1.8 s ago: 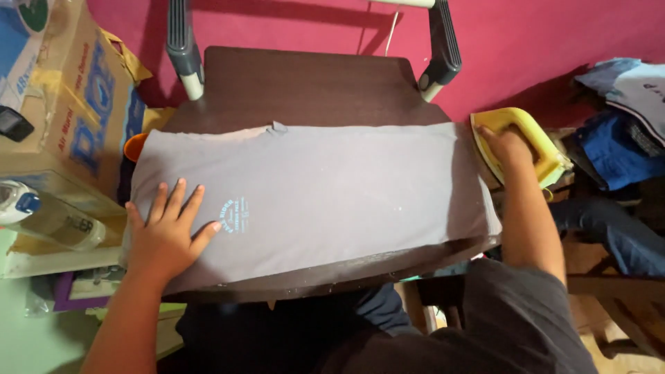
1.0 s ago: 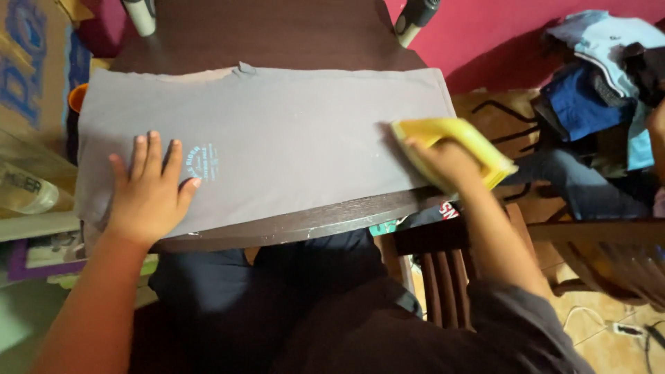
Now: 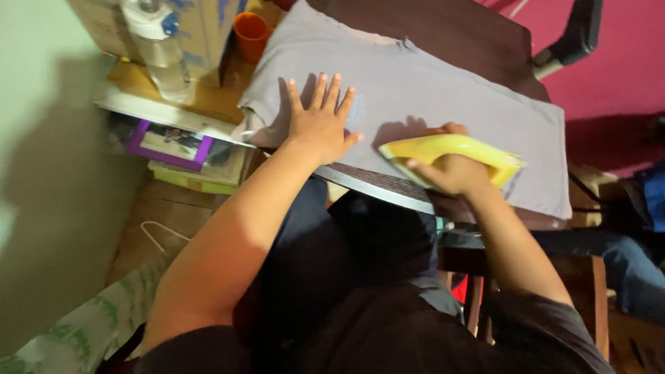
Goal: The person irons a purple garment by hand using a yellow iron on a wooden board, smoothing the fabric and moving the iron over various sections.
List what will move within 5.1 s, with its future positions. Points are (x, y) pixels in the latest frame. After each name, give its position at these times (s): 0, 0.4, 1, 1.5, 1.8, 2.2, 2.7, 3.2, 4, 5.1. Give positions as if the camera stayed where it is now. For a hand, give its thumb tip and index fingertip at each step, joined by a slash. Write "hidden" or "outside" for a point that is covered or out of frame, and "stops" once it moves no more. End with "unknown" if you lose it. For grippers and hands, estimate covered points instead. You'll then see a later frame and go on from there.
yellow iron: (454, 160) (417, 147) (359, 136) (358, 135) (358, 140) (405, 154) (566, 193) (572, 195) (560, 138) (424, 123)
left hand: (360, 138)/(349, 93) (335, 116)/(336, 85) (304, 90)/(270, 83) (281, 151)/(264, 90) (278, 150)/(269, 87) (264, 144)/(261, 92) (274, 145)/(257, 93) (266, 145)/(267, 104) (291, 127)/(278, 95) (296, 129)/(279, 92)
right hand: (408, 165)/(428, 144) (366, 148)/(385, 131) (309, 155)/(325, 119) (306, 151)/(323, 104) (312, 163)/(324, 117) (357, 166)/(375, 121) (529, 164)/(540, 182) (539, 167)/(546, 175) (530, 112)/(535, 128) (391, 109)/(412, 100)

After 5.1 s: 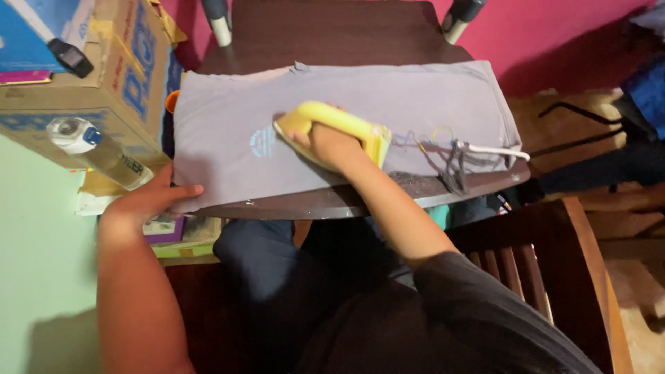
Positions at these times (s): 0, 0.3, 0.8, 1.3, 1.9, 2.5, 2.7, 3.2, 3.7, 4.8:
yellow iron: (332, 133) (335, 132) (392, 143) (505, 107) (476, 115) (434, 133) (449, 102) (339, 121) (401, 150) (341, 88)
left hand: (202, 188)/(189, 159) (202, 190)/(192, 171) (204, 198)/(176, 157) (190, 194)/(190, 163) (172, 189)/(160, 156) (249, 168)/(227, 132) (242, 162)/(220, 127) (242, 163)/(220, 128) (238, 162)/(221, 129) (242, 165)/(213, 132)
right hand: (289, 135)/(317, 116) (292, 138)/(316, 96) (357, 150)/(377, 142) (458, 95)/(478, 94) (432, 103)/(454, 124) (390, 144)/(401, 117) (403, 96)/(426, 105) (300, 140)/(310, 122) (361, 150)/(384, 147) (294, 86)/(329, 84)

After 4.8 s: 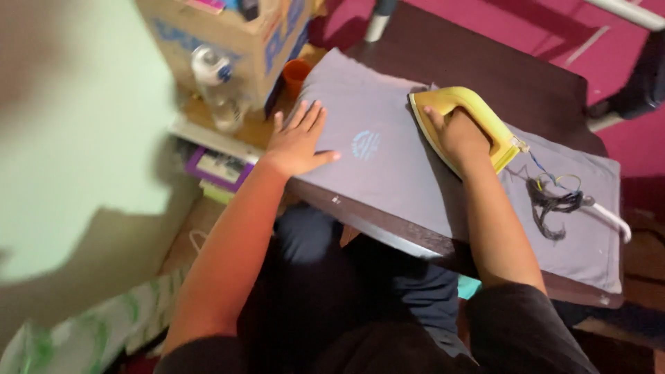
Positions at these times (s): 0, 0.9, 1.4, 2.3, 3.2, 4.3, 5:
yellow iron: (465, 127) (541, 168) (519, 152) (624, 191) (549, 197) (576, 177) (576, 200)
left hand: (338, 156)/(325, 115) (339, 142)/(335, 105) (359, 170)/(355, 124) (337, 165)/(335, 124) (330, 171)/(330, 131) (329, 173)/(331, 132) (333, 171)/(331, 126)
right hand: (424, 107)/(451, 117) (510, 153)/(527, 153) (522, 135)/(525, 122) (578, 157)/(610, 177) (495, 199)/(513, 181) (528, 168)/(544, 166) (525, 188)/(544, 178)

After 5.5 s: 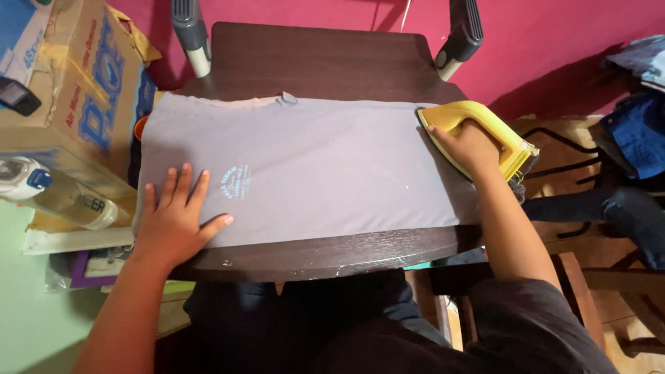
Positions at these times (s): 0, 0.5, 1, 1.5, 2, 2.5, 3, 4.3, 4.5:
yellow iron: (478, 137) (478, 137) (467, 145) (472, 144) (479, 147) (478, 142) (473, 148) (597, 197) (431, 148)
left hand: (226, 218)/(205, 174) (225, 227)/(199, 175) (195, 213)/(177, 178) unknown
right hand: (428, 131)/(456, 123) (432, 126)/(454, 128) (430, 142)/(440, 122) (440, 148)/(445, 127) (441, 149)/(445, 134) (437, 143)/(441, 127) (432, 152)/(445, 134) (611, 195)/(586, 128) (397, 150)/(414, 98)

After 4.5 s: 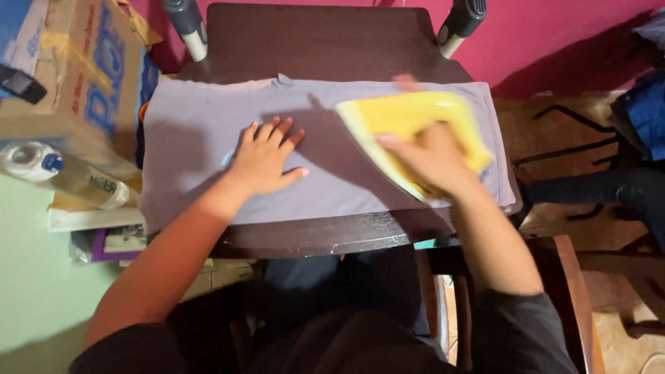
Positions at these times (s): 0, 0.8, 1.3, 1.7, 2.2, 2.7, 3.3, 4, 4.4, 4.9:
yellow iron: (416, 137) (384, 120) (391, 116) (392, 115) (393, 117) (393, 114) (449, 82) (353, 89) (511, 107) (439, 138)
left hand: (305, 173)/(301, 133) (302, 114)/(302, 91) (289, 101)/(278, 79) (275, 94)/(274, 90) (277, 89)/(277, 80) (297, 107)/(287, 86) (314, 125)/(300, 83) (310, 124)/(287, 78) (313, 120)/(289, 75) (304, 102)/(292, 73)
right hand: (381, 139)/(401, 86) (341, 144)/(353, 113) (345, 136)/(358, 98) (347, 137)/(357, 98) (349, 135)/(355, 96) (351, 135)/(357, 95) (400, 74)/(435, 78) (310, 83)/(336, 83) (465, 84)/(493, 103) (398, 148)/(411, 126)

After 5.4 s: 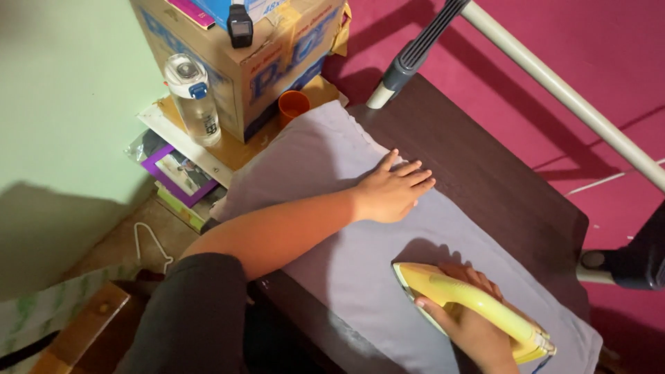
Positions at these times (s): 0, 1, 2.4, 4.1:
yellow iron: (473, 306) outside (626, 245) (626, 240)
folded purple garment: (390, 244) (390, 244) (390, 244) (429, 274)
left hand: (415, 200)/(433, 179) (367, 198)/(388, 185) (224, 295)/(290, 221) (373, 141)/(380, 120)
right hand: (421, 302)/(440, 266) (458, 368)/(493, 337) (620, 262)/(602, 243) (610, 361)/(653, 342)

